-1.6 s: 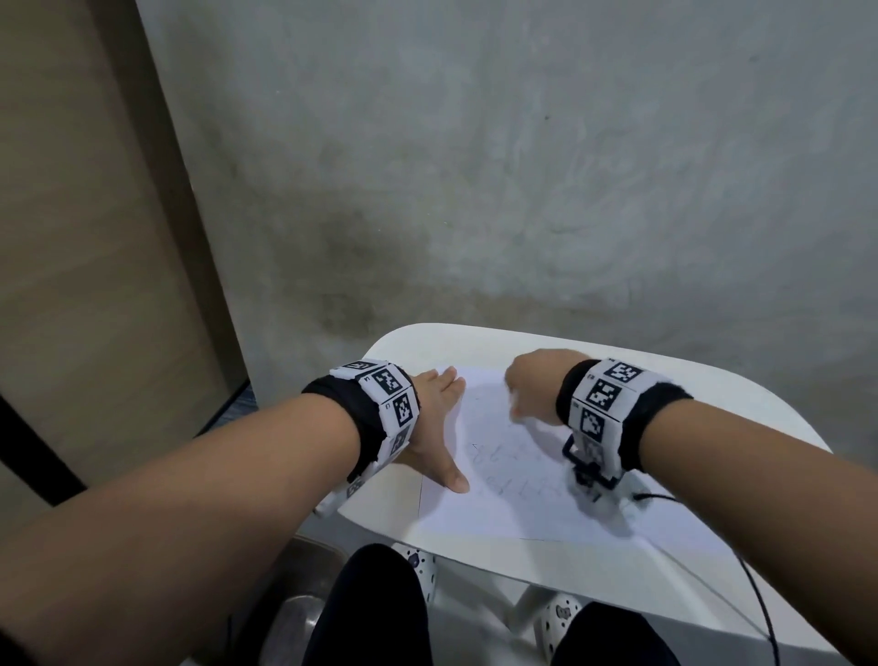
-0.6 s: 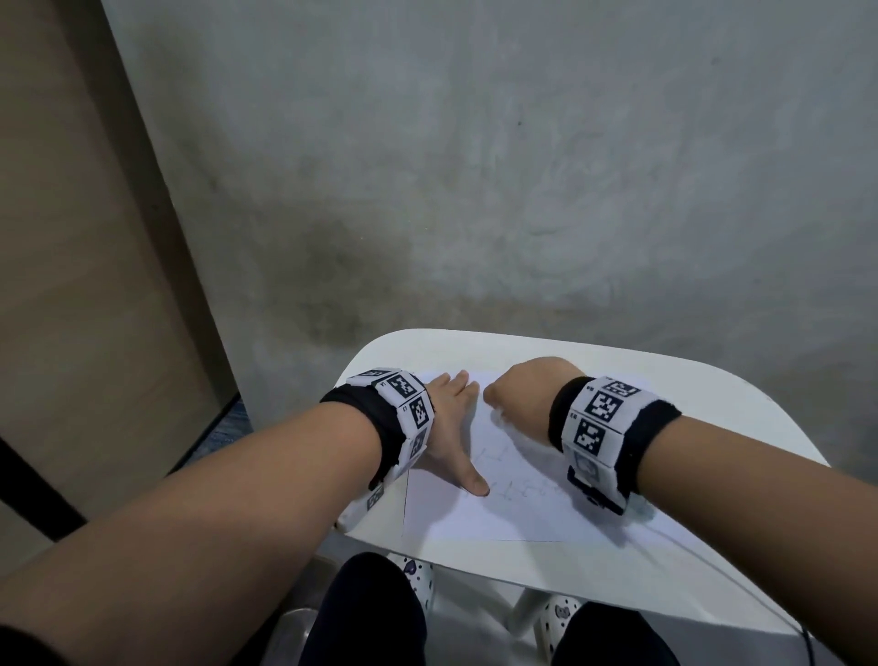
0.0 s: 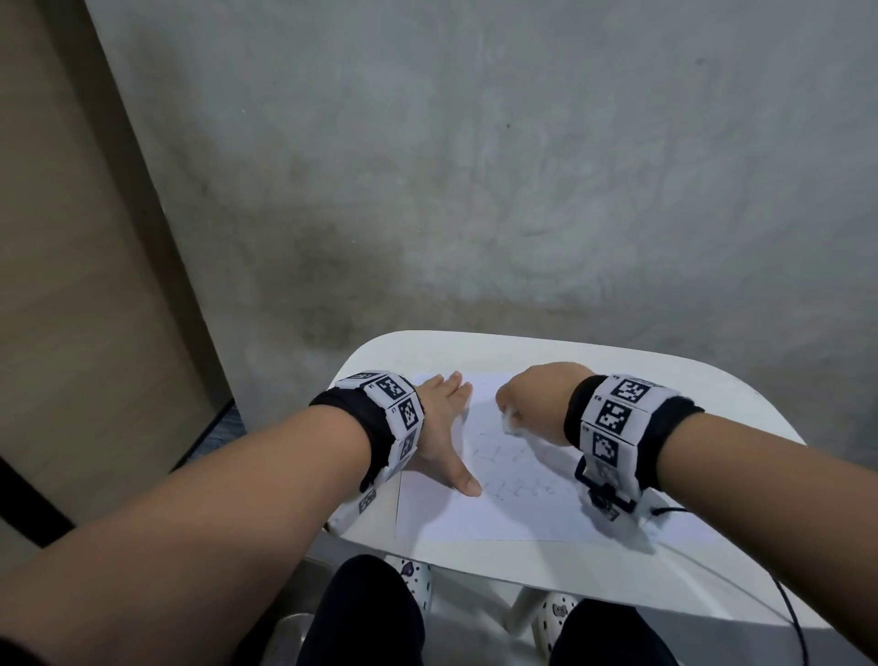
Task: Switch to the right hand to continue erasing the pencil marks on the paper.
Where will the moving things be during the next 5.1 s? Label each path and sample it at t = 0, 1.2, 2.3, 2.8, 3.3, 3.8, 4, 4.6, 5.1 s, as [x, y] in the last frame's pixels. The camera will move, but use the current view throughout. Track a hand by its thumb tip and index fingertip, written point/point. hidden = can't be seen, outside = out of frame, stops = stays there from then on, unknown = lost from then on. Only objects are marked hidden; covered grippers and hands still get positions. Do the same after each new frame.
small white eraser: [512, 422] [558, 411] [549, 415] [572, 412] [577, 416] [599, 416] [613, 409] [608, 424] [615, 430]
left hand: [475, 491]/[469, 379] [481, 485]/[476, 374] [520, 495]/[521, 378] stops
right hand: [520, 408]/[523, 418] [574, 403]/[578, 411] [553, 413]/[553, 410] [577, 408]/[576, 409] [583, 411]/[579, 415] [617, 412]/[606, 418] [632, 411]/[623, 413] [631, 416]/[626, 420] [633, 421]/[642, 422]

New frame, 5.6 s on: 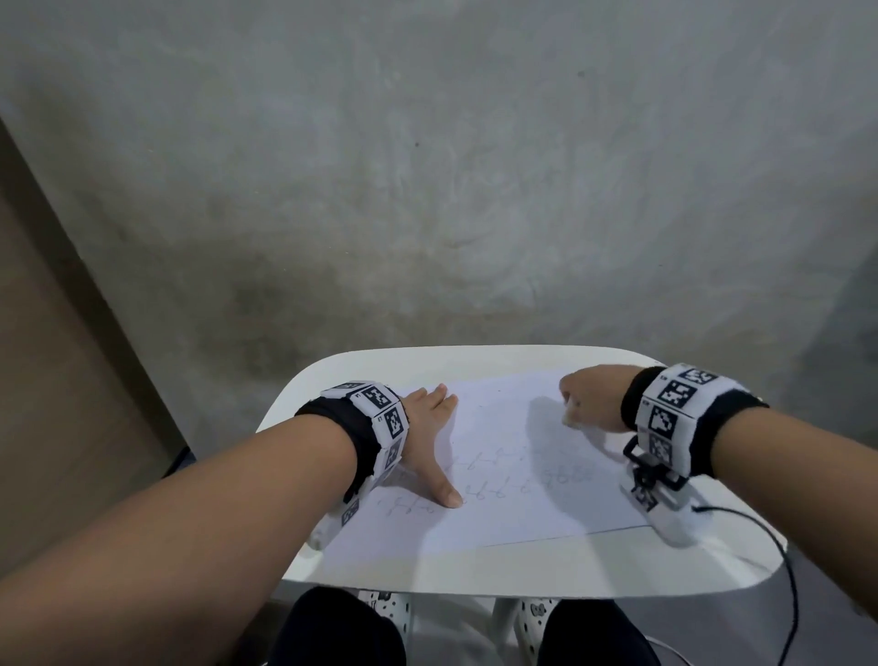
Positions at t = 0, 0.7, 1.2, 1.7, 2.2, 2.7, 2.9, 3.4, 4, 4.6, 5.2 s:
small white eraser: [569, 415] [565, 404] [561, 425] [556, 447] [551, 449] [537, 456] [553, 428] [542, 435] [524, 441] [494, 466] [506, 434]
left hand: [454, 504]/[453, 392] [453, 505]/[453, 391] [458, 489]/[462, 384] [526, 500]/[532, 391] [527, 497]/[532, 390] [527, 500]/[535, 394] [527, 501]/[529, 393] [484, 504]/[496, 398] [484, 507]/[497, 400] [487, 506]/[504, 398] [489, 509]/[504, 397]
right hand: [580, 409]/[585, 411] [562, 404]/[574, 403] [557, 394]/[551, 402] [565, 429]/[559, 427] [558, 434]/[561, 436] [543, 438]/[541, 442] [559, 413]/[563, 416] [546, 424]/[550, 428] [527, 431]/[532, 430] [497, 446]/[492, 441] [504, 430]/[505, 426]

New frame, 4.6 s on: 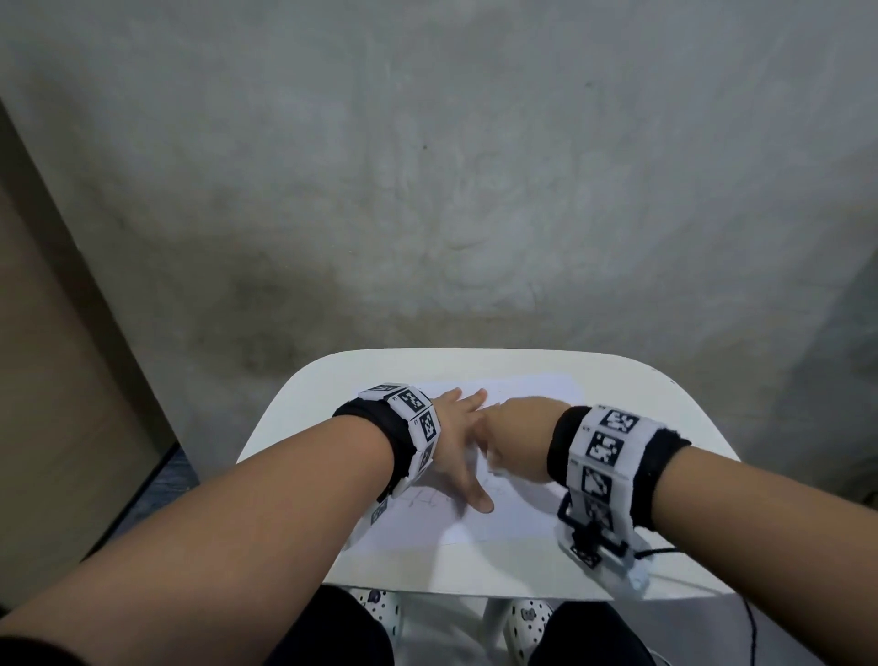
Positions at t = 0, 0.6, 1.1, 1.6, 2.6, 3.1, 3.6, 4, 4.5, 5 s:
small white eraser: [494, 467] [506, 435] [513, 420] [509, 427] [484, 441] [471, 451] [486, 429] [464, 449] [452, 449] [447, 455]
left hand: [487, 506]/[505, 400] [489, 509]/[505, 399] [457, 502]/[464, 393] [464, 497]/[471, 390] [465, 499]/[474, 391] [465, 499]/[475, 394] [443, 500]/[458, 393] [407, 507]/[429, 397] stops
right hand: [497, 447]/[492, 442] [505, 432]/[505, 428] [524, 423]/[529, 425] [509, 420]/[510, 419] [489, 438]/[492, 438] [476, 443]/[477, 439] [489, 425]/[496, 427] [468, 440]/[473, 439] [455, 441]/[461, 439] [450, 448]/[456, 440]

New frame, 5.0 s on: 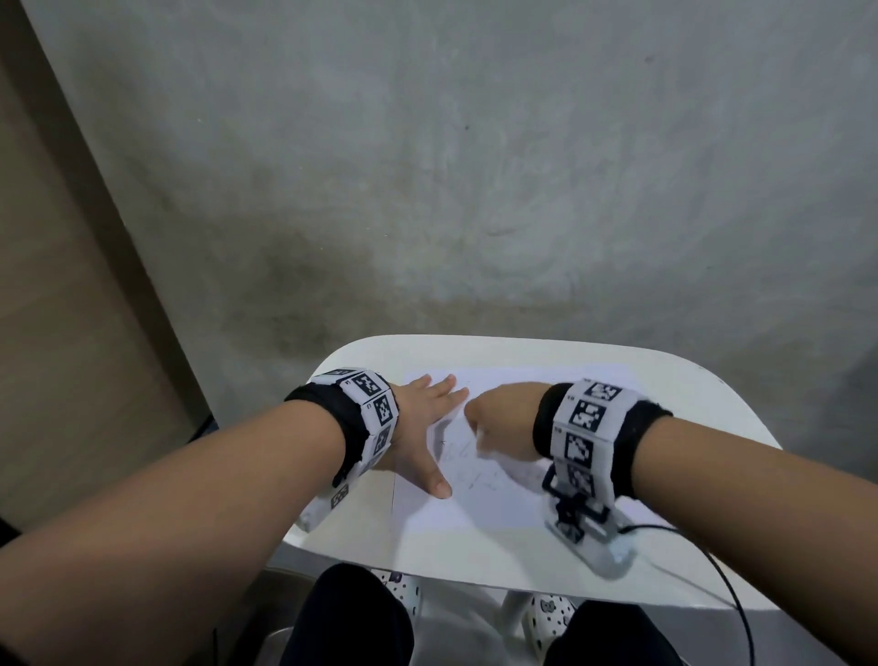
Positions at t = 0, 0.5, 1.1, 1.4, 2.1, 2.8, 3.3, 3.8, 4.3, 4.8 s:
small white eraser: [481, 445] [460, 458] [476, 432] [475, 431] [444, 457] [439, 445] [458, 434] [476, 423] [494, 413] [479, 431]
left hand: [443, 494]/[466, 384] [448, 491]/[471, 383] [447, 494]/[468, 388] [421, 489]/[437, 381] [421, 491]/[438, 382] [422, 490]/[446, 382] [421, 492]/[444, 382] [423, 490]/[441, 383] [420, 488]/[437, 381] [428, 496]/[451, 387]
right hand: [485, 438]/[490, 430] [464, 441]/[455, 423] [473, 427]/[473, 421] [486, 419]/[488, 420] [458, 451]/[452, 442] [441, 438]/[439, 422] [436, 432]/[432, 415] [452, 431]/[462, 427] [501, 408]/[504, 416] [479, 416]/[478, 411]

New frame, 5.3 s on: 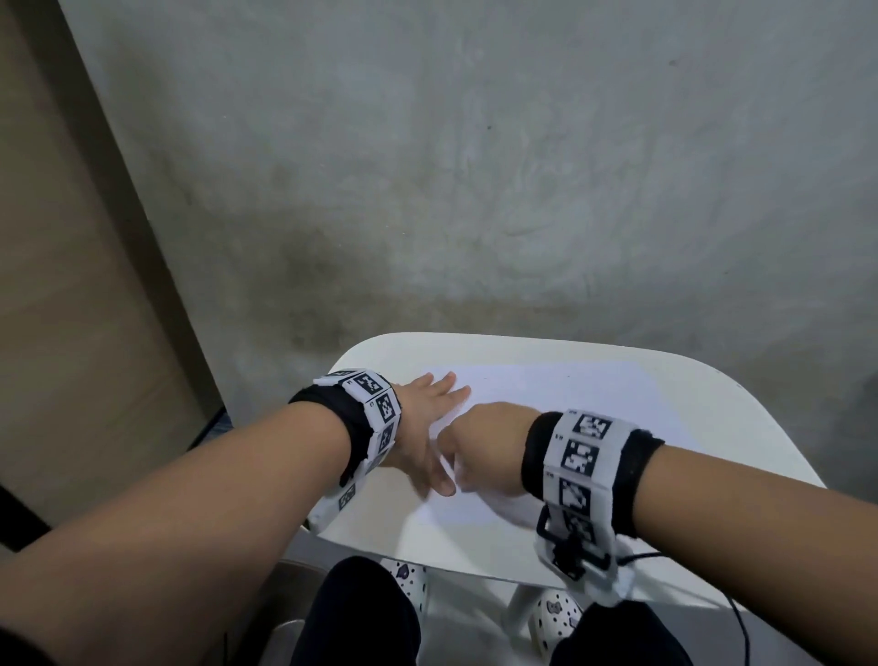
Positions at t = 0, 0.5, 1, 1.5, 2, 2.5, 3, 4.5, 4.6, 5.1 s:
small white eraser: [460, 477] [464, 481] [479, 471] [499, 446] [509, 448] [521, 436] [531, 446] [536, 477] [547, 463] [542, 479]
left hand: [445, 494]/[467, 384] [444, 492]/[468, 384] [440, 494]/[467, 384] [445, 492]/[466, 384] [447, 491]/[466, 385] [444, 493]/[467, 384] [446, 494]/[468, 384] [509, 512]/[538, 399] stops
right hand: [468, 465]/[459, 453] [476, 474]/[462, 479] [481, 465]/[468, 469] [504, 448]/[501, 456] [514, 450]/[509, 460] [521, 440]/[518, 446] [532, 451]/[529, 456] [553, 473]/[537, 468] [552, 457]/[552, 458] [551, 474]/[558, 473]

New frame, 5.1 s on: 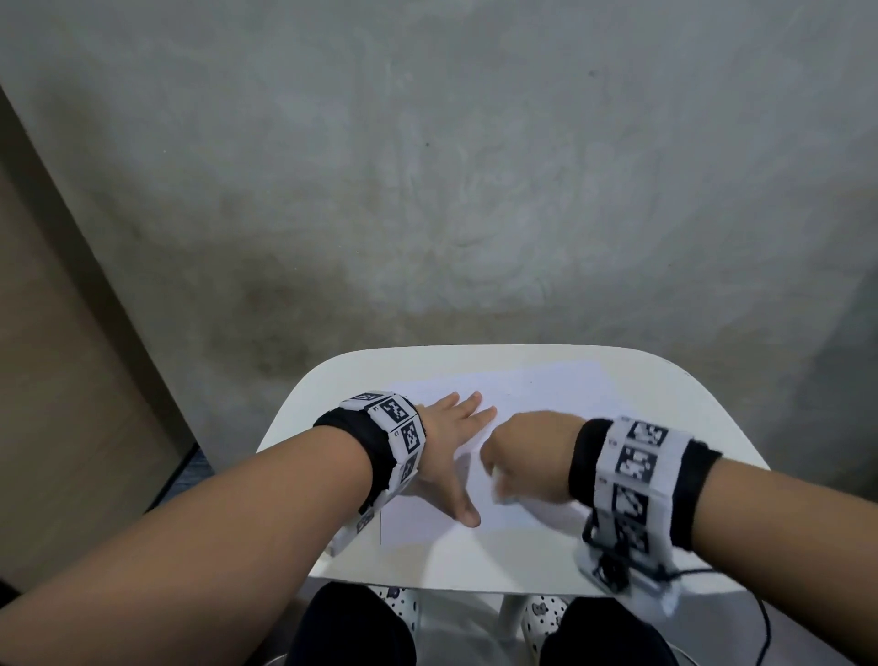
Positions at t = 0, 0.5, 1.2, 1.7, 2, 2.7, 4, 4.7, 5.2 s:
small white eraser: [498, 485] [511, 481] [542, 438] [539, 450] [551, 443] [542, 473] [550, 468] [575, 444] [581, 442]
white paper sheet with pencil marks: [501, 449] [501, 448] [502, 449] [500, 449] [501, 449] [501, 449] [517, 440] stops
left hand: [470, 522]/[494, 404] [470, 521]/[494, 405] [468, 521]/[493, 404] [467, 523]/[493, 405] [467, 523]/[492, 405] [466, 523]/[494, 407] [534, 501]/[552, 398] stops
right hand: [507, 479]/[513, 477] [520, 469]/[527, 473] [545, 433]/[551, 440] [541, 448]/[554, 454] [555, 438]/[568, 443] [550, 466]/[555, 472] [561, 458]/[559, 464] [573, 440]/[578, 434] [579, 434]/[581, 437]

